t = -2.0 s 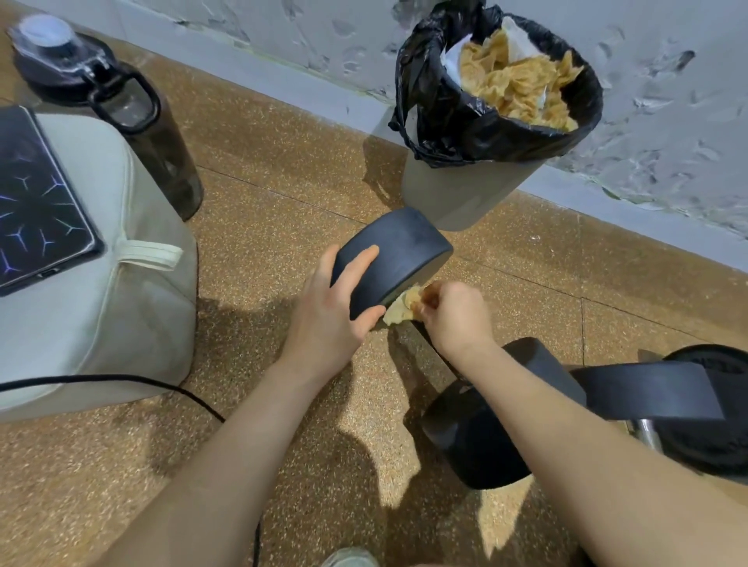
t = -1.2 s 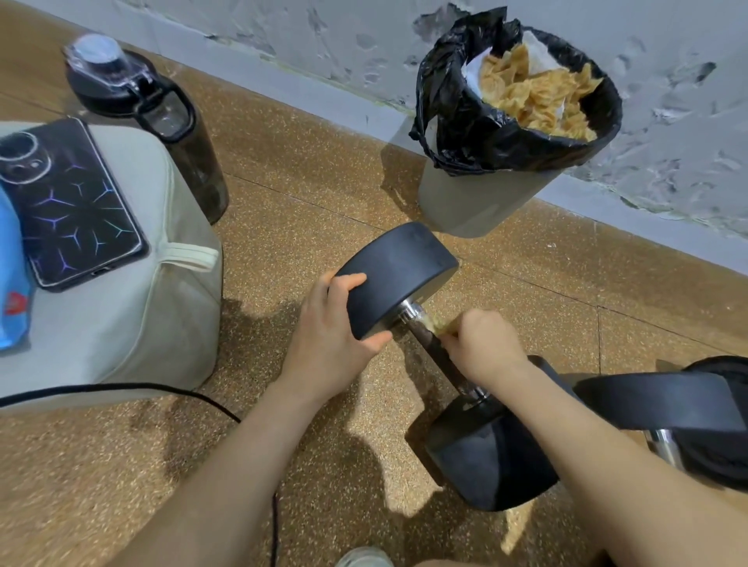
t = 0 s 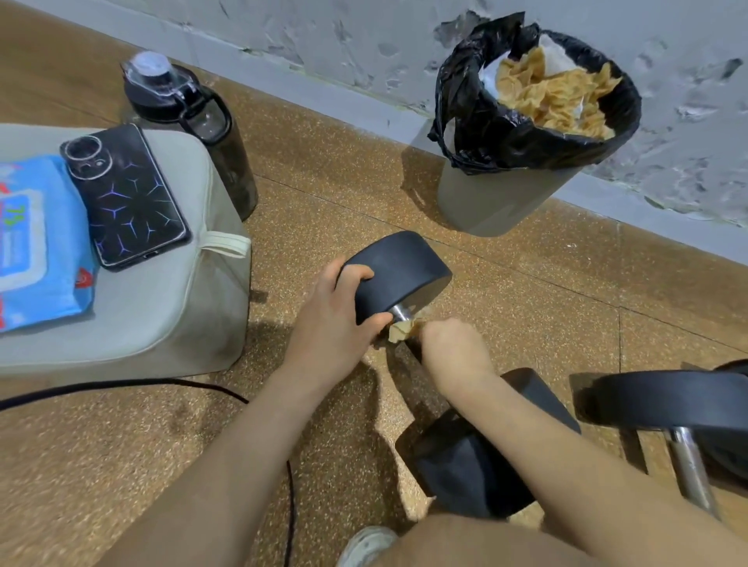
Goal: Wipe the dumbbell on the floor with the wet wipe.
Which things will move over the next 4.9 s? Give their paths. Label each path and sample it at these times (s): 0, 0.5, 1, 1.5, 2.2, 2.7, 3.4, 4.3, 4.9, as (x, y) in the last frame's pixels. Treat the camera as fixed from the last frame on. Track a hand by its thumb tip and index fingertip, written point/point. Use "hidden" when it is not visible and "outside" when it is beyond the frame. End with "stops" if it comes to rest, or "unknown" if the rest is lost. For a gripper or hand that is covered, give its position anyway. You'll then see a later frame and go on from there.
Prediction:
stained yellowish wet wipe: (401, 331) (402, 319) (436, 299) (456, 358) (430, 320) (440, 308) (446, 306) (493, 388) (486, 370)
large black dumbbell with chrome handle: (435, 360) (434, 363) (462, 353) (466, 341) (465, 340) stops
left hand: (390, 314)/(369, 274) (398, 306)/(377, 268) (429, 276)/(422, 235) (447, 367)/(449, 340) (424, 329)/(429, 328) (430, 318)/(432, 303) (442, 331)/(449, 309) (513, 442)/(488, 403) (462, 408)/(477, 386)
right hand: (446, 343)/(431, 336) (424, 315)/(415, 319) (435, 315)/(425, 307) (468, 347)/(464, 348) (442, 300)/(442, 297) (436, 312)/(445, 294) (444, 295)/(443, 300) (494, 377)/(500, 364) (491, 376)/(516, 384)

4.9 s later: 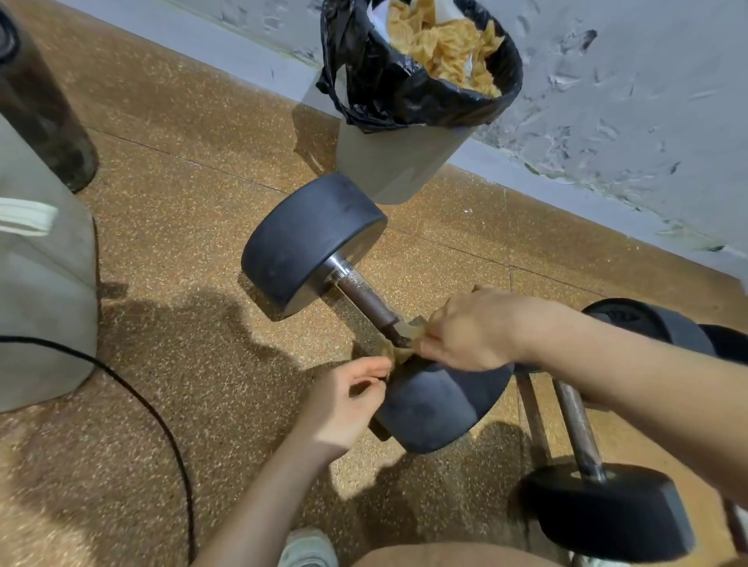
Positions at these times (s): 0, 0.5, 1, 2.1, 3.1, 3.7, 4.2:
stained yellowish wet wipe: (400, 343) (413, 342) (365, 288) (344, 276) (314, 301) (323, 360) (348, 407)
large black dumbbell with chrome handle: (372, 307) (372, 307) (372, 307) (372, 314) (322, 361) (312, 365) (337, 345)
left hand: (378, 385)/(392, 359) (403, 350)/(402, 351) (348, 288)/(346, 270) (310, 279)/(305, 231) (233, 339)/(219, 286) (232, 333)/(227, 287) (290, 280)/(292, 242)
right hand: (405, 349)/(430, 352) (416, 314)/(413, 314) (375, 294)/(371, 278) (361, 286)/(350, 279) (328, 311)/(318, 316) (332, 383)/(346, 366) (359, 393)/(373, 383)

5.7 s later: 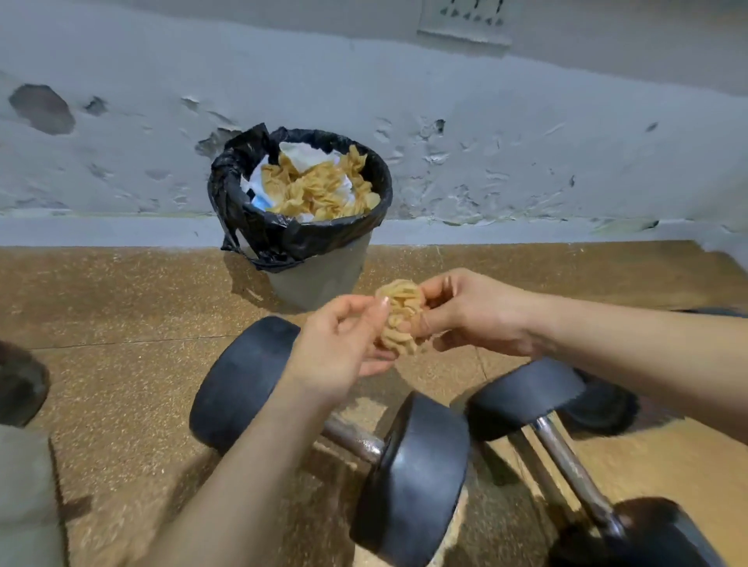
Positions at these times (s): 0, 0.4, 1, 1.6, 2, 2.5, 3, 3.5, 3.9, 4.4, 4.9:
stained yellowish wet wipe: (401, 316) (579, 254) (703, 327) (663, 344) (642, 353) (641, 360) (617, 330) (607, 341) (599, 314) (604, 313) (654, 340)
large black dumbbell with chrome handle: (643, 368) (643, 368) (643, 368) (636, 362) (634, 355) (630, 352) (617, 336) (607, 327) (602, 320) (608, 326) (623, 359)
left hand: (387, 302)/(392, 318) (558, 296)/(565, 288) (683, 321)/(677, 346) (664, 415)/(628, 336) (669, 385)/(646, 309) (651, 408)/(641, 320) (655, 369)/(646, 287) (634, 361)/(627, 281) (632, 351)/(617, 270) (641, 358)/(628, 278) (685, 379)/(635, 308)
right hand: (399, 336)/(399, 329) (565, 249)/(574, 243) (702, 304)/(688, 301) (646, 382)/(628, 345) (653, 350)/(633, 337) (651, 350)/(630, 344) (629, 353)/(613, 341) (613, 342)/(603, 322) (609, 341)/(594, 319) (621, 318)/(609, 316) (668, 344)/(670, 354)

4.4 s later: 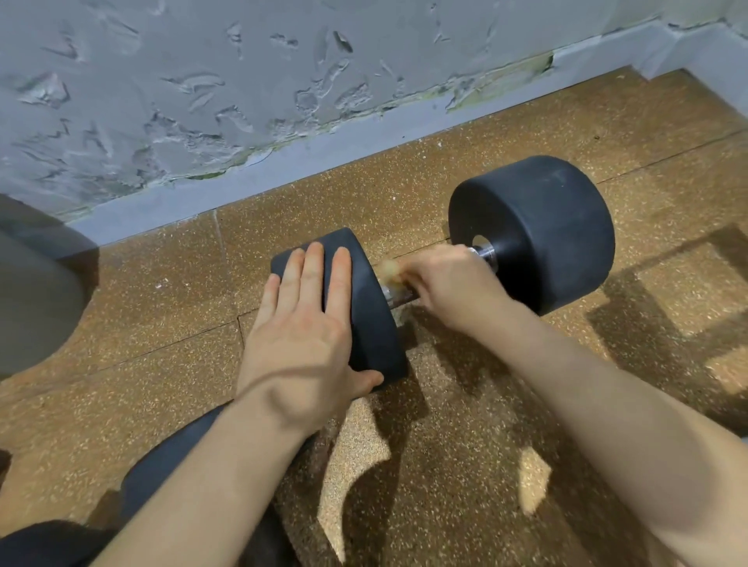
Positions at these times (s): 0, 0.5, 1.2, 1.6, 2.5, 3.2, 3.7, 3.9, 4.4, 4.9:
stained yellowish wet wipe: (390, 272) (467, 300) (490, 321) (459, 342) (423, 338) (432, 320) hidden hidden hidden hidden
large black dumbbell with chrome handle: (432, 276) (453, 326) (460, 341) (455, 334) (455, 319) (461, 334) (481, 379) (497, 402) (495, 412) (495, 397)
left hand: (394, 364)/(337, 235) (422, 414)/(359, 287) (411, 460)/(363, 332) (416, 418)/(361, 288) (410, 413)/(358, 285) (423, 424)/(373, 312) (426, 434)/(399, 344) (448, 493)/(414, 364) (467, 524)/(430, 385) (443, 487)/(412, 360)
right hand: (413, 276)/(405, 273) (488, 301)/(489, 318) (497, 336)/(492, 315) (458, 340)/(449, 331) (436, 330)/(425, 326) (433, 317)/(420, 303) (441, 413)/(431, 397) (516, 393)/(512, 396) (514, 424)/(497, 404) (479, 443)/(455, 404)

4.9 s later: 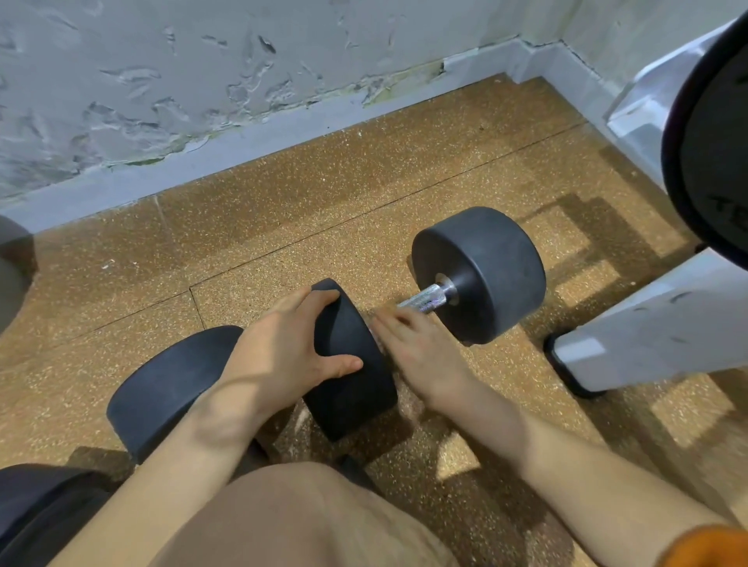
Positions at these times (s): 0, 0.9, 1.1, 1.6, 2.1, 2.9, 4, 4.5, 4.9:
stained yellowish wet wipe: hidden hidden (406, 286) hidden hidden hidden (317, 223) (337, 244) (337, 206)
large black dumbbell with chrome handle: (403, 312) (390, 302) (390, 296) (377, 272) (362, 246) (343, 226) (333, 201) (319, 203) (321, 222)
left hand: (363, 359)/(339, 283) (362, 364)/(343, 278) (351, 344)/(334, 261) (341, 345)/(308, 261) (326, 296)/(297, 235) (311, 275)/(280, 206) (301, 293)/(271, 207) (286, 269)/(278, 215) (295, 284)/(260, 221)
right hand: (396, 349)/(377, 324) (393, 319)/(379, 307) (418, 288)/(404, 279) (376, 293)/(365, 290) (358, 259)/(348, 252) (344, 260)/(328, 250) (336, 224)/(321, 222) (347, 243)/(349, 232) (328, 213)/(326, 199)

